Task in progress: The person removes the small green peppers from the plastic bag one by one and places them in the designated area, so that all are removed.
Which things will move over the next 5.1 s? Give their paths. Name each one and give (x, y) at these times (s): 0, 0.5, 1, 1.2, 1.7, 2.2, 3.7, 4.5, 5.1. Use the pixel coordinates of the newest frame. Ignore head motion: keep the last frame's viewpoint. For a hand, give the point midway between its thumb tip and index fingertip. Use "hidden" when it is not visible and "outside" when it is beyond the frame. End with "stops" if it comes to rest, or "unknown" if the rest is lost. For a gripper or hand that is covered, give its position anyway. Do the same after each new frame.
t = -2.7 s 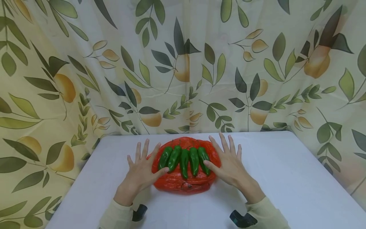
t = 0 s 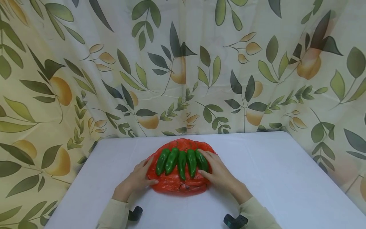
small green pepper: (201, 161) (201, 161) (202, 160) (202, 160) (203, 160) (204, 156) (220, 147) (223, 153) (224, 154)
right hand: (204, 160) (205, 162) (205, 163) (206, 163) (206, 163) (209, 159) (226, 149) (228, 155) (228, 156)

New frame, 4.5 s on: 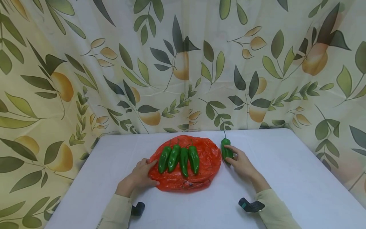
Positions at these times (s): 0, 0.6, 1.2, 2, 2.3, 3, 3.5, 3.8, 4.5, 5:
right hand: (231, 152) (230, 153) (232, 150) (232, 143) (227, 144) (215, 150) (205, 158) (201, 163) (198, 169) (199, 170)

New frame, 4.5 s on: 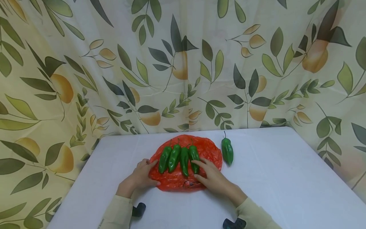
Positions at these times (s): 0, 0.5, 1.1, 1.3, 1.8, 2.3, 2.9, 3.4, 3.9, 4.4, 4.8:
small green pepper: (194, 158) (194, 159) (194, 160) (195, 160) (197, 157) (200, 150) (206, 146) (213, 142) (227, 138) (237, 140) (240, 149)
right hand: (199, 168) (199, 169) (199, 170) (199, 169) (201, 166) (204, 160) (211, 154) (219, 149) (233, 145) (243, 146) (246, 153)

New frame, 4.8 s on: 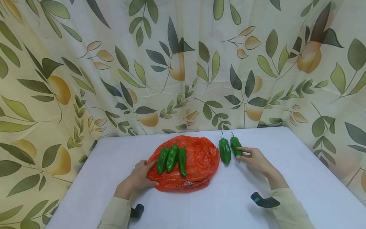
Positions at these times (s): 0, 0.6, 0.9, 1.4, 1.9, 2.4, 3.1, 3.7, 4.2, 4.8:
right hand: (243, 152) (244, 155) (243, 154) (244, 145) (226, 146) (206, 152) (190, 160) (185, 166) stops

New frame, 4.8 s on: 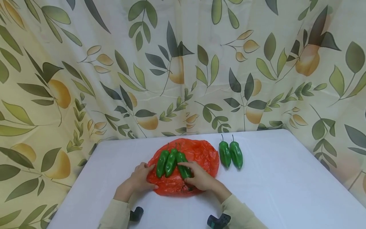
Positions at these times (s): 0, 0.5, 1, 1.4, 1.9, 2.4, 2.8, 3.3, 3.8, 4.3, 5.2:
slender small green pepper: (184, 165) (190, 160) (199, 158) (206, 158) (217, 152) (228, 146) (240, 146) (248, 149) (248, 153) stops
right hand: (187, 171) (194, 166) (203, 165) (210, 163) (221, 157) (233, 151) (243, 150) (251, 151) (252, 155) (252, 154) (252, 150)

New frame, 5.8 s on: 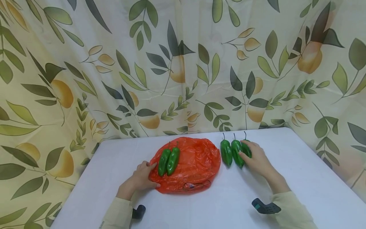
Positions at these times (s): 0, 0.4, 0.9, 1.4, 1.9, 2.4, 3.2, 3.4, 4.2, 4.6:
small green pepper: (173, 161) (173, 161) (173, 161) (173, 161) (173, 161) (173, 161) (182, 156) (183, 156) (189, 153) (193, 155)
right hand: (246, 147) (235, 146) (213, 150) (193, 159) (178, 161) (175, 163) (185, 157) (186, 158) (191, 153) (194, 155)

